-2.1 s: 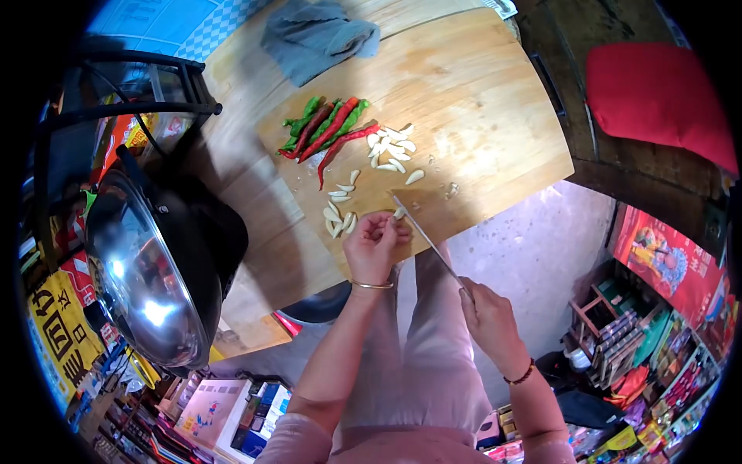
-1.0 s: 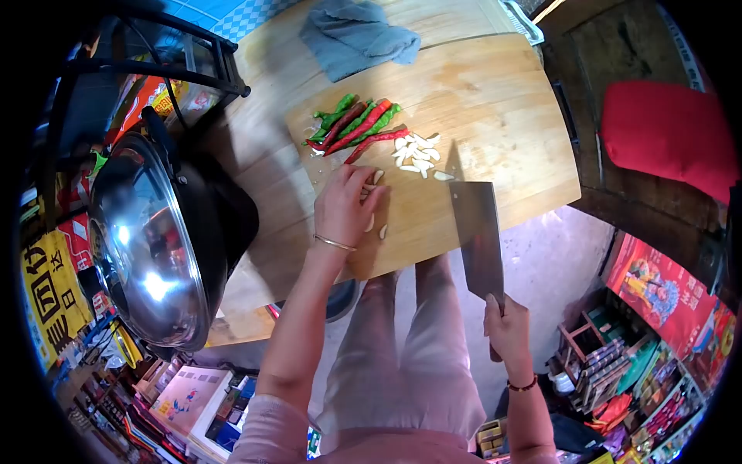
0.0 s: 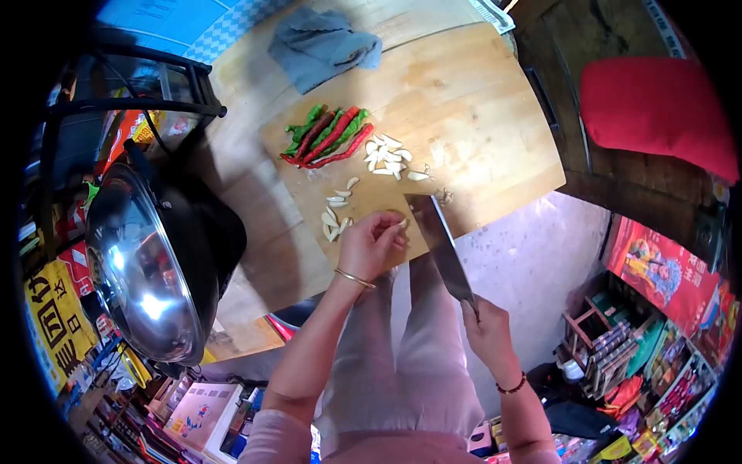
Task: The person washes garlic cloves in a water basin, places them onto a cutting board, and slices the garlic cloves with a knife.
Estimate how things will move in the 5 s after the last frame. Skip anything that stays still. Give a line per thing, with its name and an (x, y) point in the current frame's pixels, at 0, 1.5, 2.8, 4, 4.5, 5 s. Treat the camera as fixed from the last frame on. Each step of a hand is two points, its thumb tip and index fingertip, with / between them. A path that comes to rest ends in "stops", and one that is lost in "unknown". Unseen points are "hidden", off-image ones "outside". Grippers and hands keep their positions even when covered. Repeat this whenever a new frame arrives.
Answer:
steel cleaver: (441, 248) (439, 248) (451, 238) (458, 228) (452, 233) (433, 248)
peeled garlic clove: (403, 223) (403, 225) (356, 182) hidden hidden hidden
left hand: (399, 226)/(402, 224) (397, 227)/(398, 229) (354, 185)/(353, 174) (379, 169)/(380, 157) (334, 209)/(329, 196) (345, 226)/(342, 216)
right hand: (466, 302)/(465, 300) (461, 301)/(463, 287) (466, 293)/(466, 311) (474, 285)/(473, 303) (467, 292)/(466, 306) (450, 305)/(450, 315)

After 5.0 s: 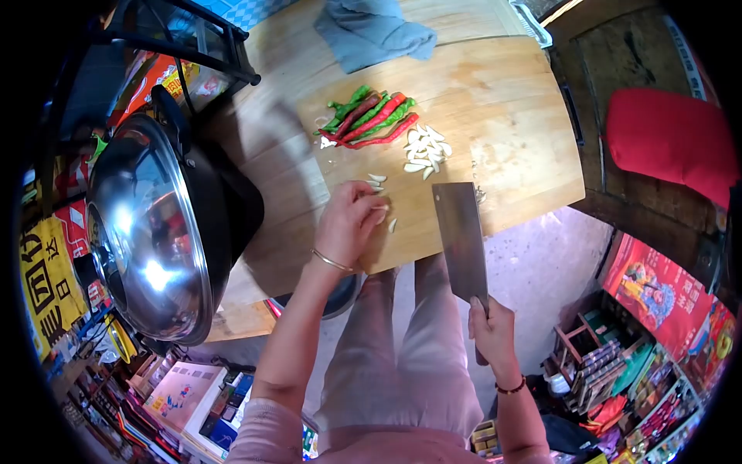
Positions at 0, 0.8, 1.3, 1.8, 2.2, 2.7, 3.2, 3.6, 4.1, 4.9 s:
small peeled garlic clove: (392, 226) (392, 226) (392, 226) (392, 226) (401, 231) (410, 218) stops
peeled garlic clove: hidden (428, 210) (415, 203) (408, 187) (398, 186) stops
peeled garlic clove: (377, 214) (377, 214) (377, 214) (377, 214) (377, 214) (377, 210) (415, 207) (433, 208) (426, 201) (427, 187)
peeled garlic clove: hidden (361, 202) (361, 202) (361, 202) (361, 202) (361, 202) (361, 202) (361, 202) (361, 202) (397, 202)
left hand: (380, 211)/(378, 201) (427, 218)/(421, 214) (405, 201)/(413, 204) (403, 184)/(397, 183) (397, 239)/(393, 232) (375, 219)/(372, 209) (416, 208)/(417, 210) (432, 213)/(421, 212) (428, 206)/(419, 200) (396, 210)/(390, 201)

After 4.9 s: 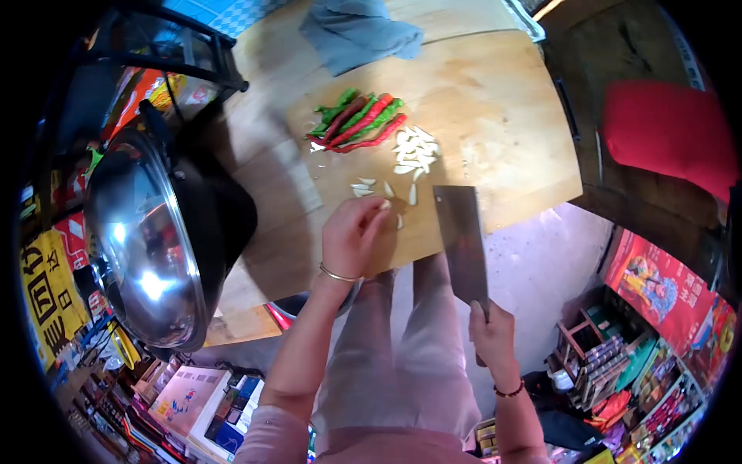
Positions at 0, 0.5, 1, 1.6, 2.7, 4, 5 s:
peeled garlic clove: (385, 205) (431, 213) (431, 217) (414, 198) stops
peeled garlic clove: (354, 221) (354, 221) (354, 221) hidden (436, 214) (417, 201) (417, 201)
peeled garlic clove: (348, 219) (348, 219) (348, 219) (348, 219) (348, 219) (439, 213) (438, 211)
left hand: (385, 213)/(379, 204) (428, 219)/(424, 216) (421, 225)/(420, 217) (395, 219)/(397, 210) (437, 223)/(437, 216) stops
right hand: (475, 303)/(473, 317) (474, 310)/(472, 304) (471, 307)/(471, 308) (470, 303)/(468, 318) (485, 305)/(483, 305) (481, 306)/(480, 310) (481, 310)/(481, 299)

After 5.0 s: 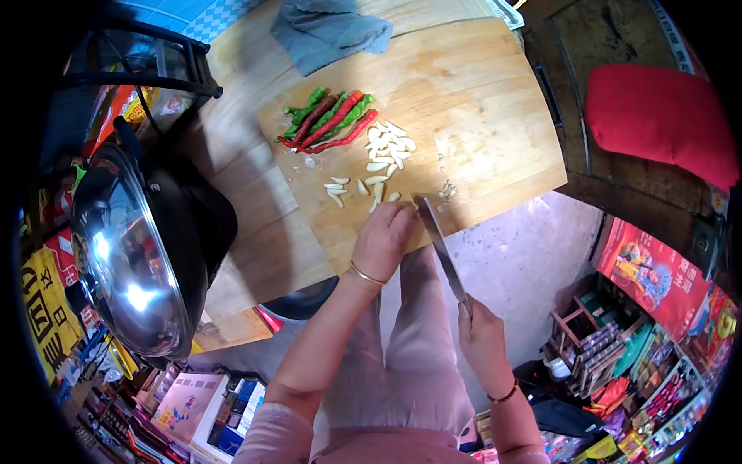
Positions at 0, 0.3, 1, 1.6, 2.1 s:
steel cleaver: (442, 248) (445, 242) (439, 252) (440, 252) (441, 263)
right hand: (463, 307)/(463, 295) (464, 299)/(464, 294) (461, 308)/(462, 297) (461, 309)/(463, 304) (460, 323)/(462, 317)

